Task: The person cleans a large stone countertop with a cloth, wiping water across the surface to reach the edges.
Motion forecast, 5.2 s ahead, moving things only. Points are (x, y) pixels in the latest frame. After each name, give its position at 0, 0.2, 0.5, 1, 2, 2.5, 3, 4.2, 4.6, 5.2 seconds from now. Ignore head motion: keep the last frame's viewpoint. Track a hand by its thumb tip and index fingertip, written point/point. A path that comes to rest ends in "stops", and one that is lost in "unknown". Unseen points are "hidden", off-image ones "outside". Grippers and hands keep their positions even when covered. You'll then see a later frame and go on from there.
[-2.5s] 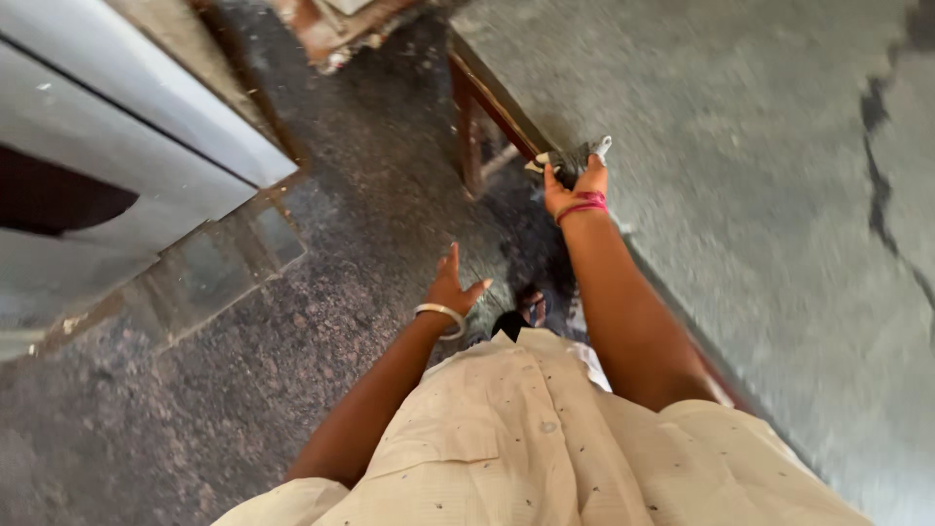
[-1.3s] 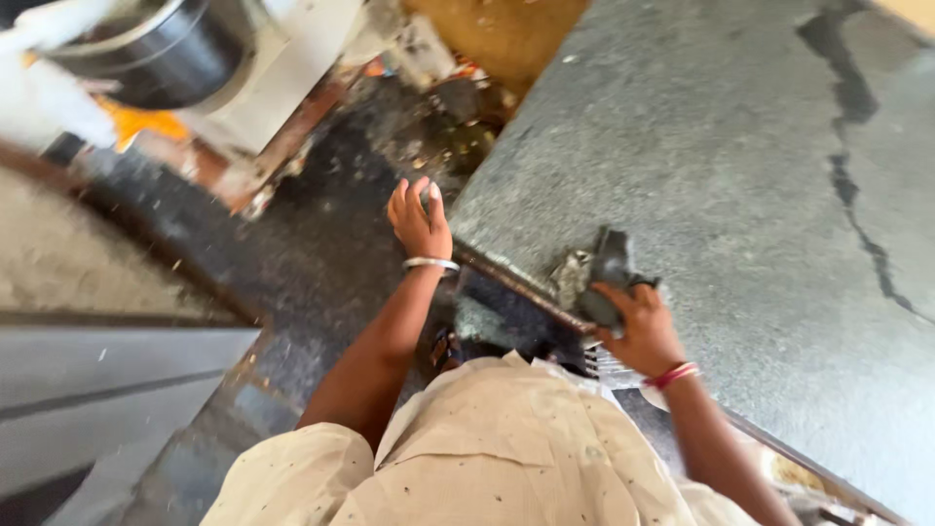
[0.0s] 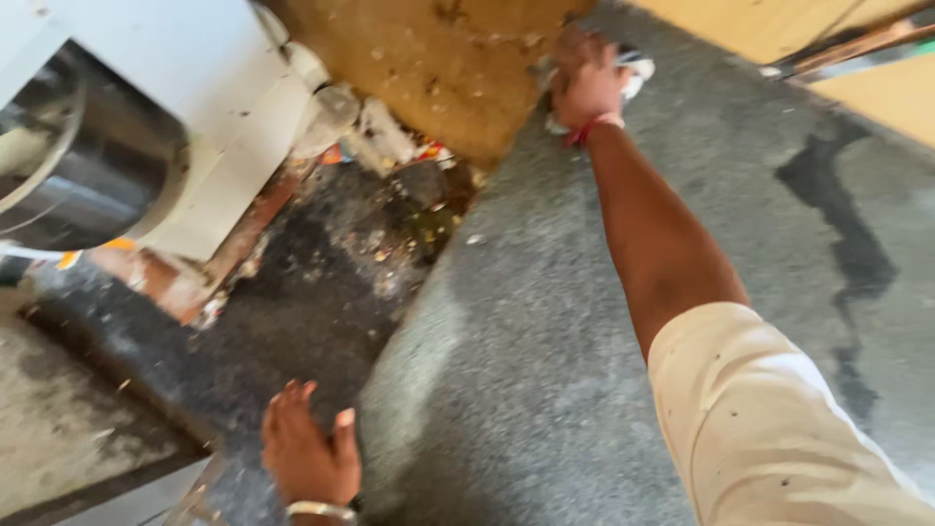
dark grey cloth: (599, 73) (635, 63) (805, 127) (524, 240) (696, 423) outside outside outside (885, 447) (727, 460)
left hand: (349, 405)/(302, 378) (340, 401)/(293, 377) (347, 392)/(308, 376) (349, 384)/(304, 373) (675, 434)/(611, 365) (692, 455)/(641, 337) (669, 441)/(626, 325) outside/(615, 465) outside/(397, 497) (375, 494)/(351, 457)
right hand: (572, 73)/(580, 43) (614, 80)/(609, 59) (804, 130)/(821, 109) (523, 284)/(527, 271) (703, 465)/(701, 436) (924, 368)/outside outside outside (846, 468)/(932, 444) (726, 497)/(716, 455)

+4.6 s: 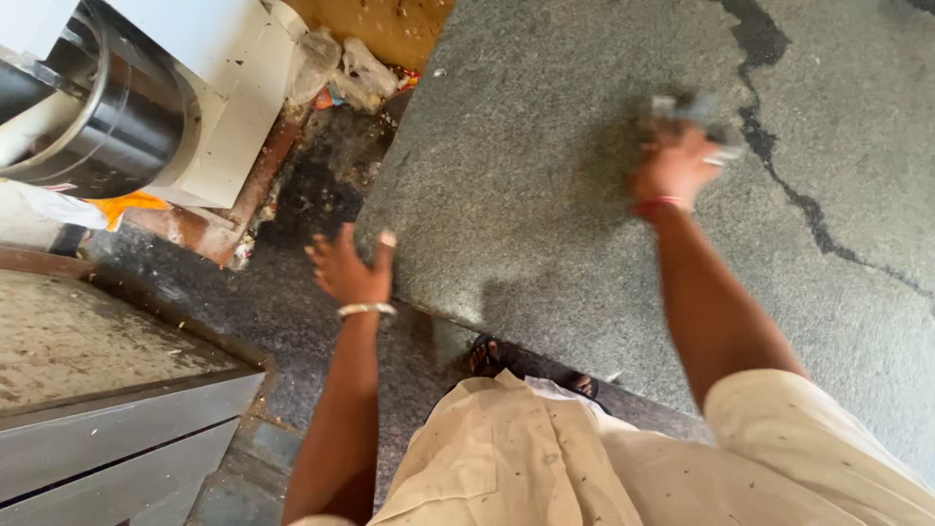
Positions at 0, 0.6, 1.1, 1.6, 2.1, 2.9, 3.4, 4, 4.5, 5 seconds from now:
dark grey cloth: (684, 129) (572, 146) (444, 81) (409, 201) (853, 381) outside (811, 387) outside outside outside
left hand: (392, 239)/(347, 225) (323, 191)/(306, 187) (323, 189)/(306, 188) (303, 181)/(291, 179) (329, 187)/(294, 173) (683, 395)/(683, 338) (772, 409)/(763, 344) (846, 380)/(789, 357) (829, 340)/(779, 337) (859, 314)/(817, 257)
right hand: (663, 153)/(711, 116) (576, 176)/(565, 145) (438, 100)/(435, 67) (427, 241)/(395, 224) (818, 389)/(839, 371) outside (793, 428)/(792, 403) outside outside outside

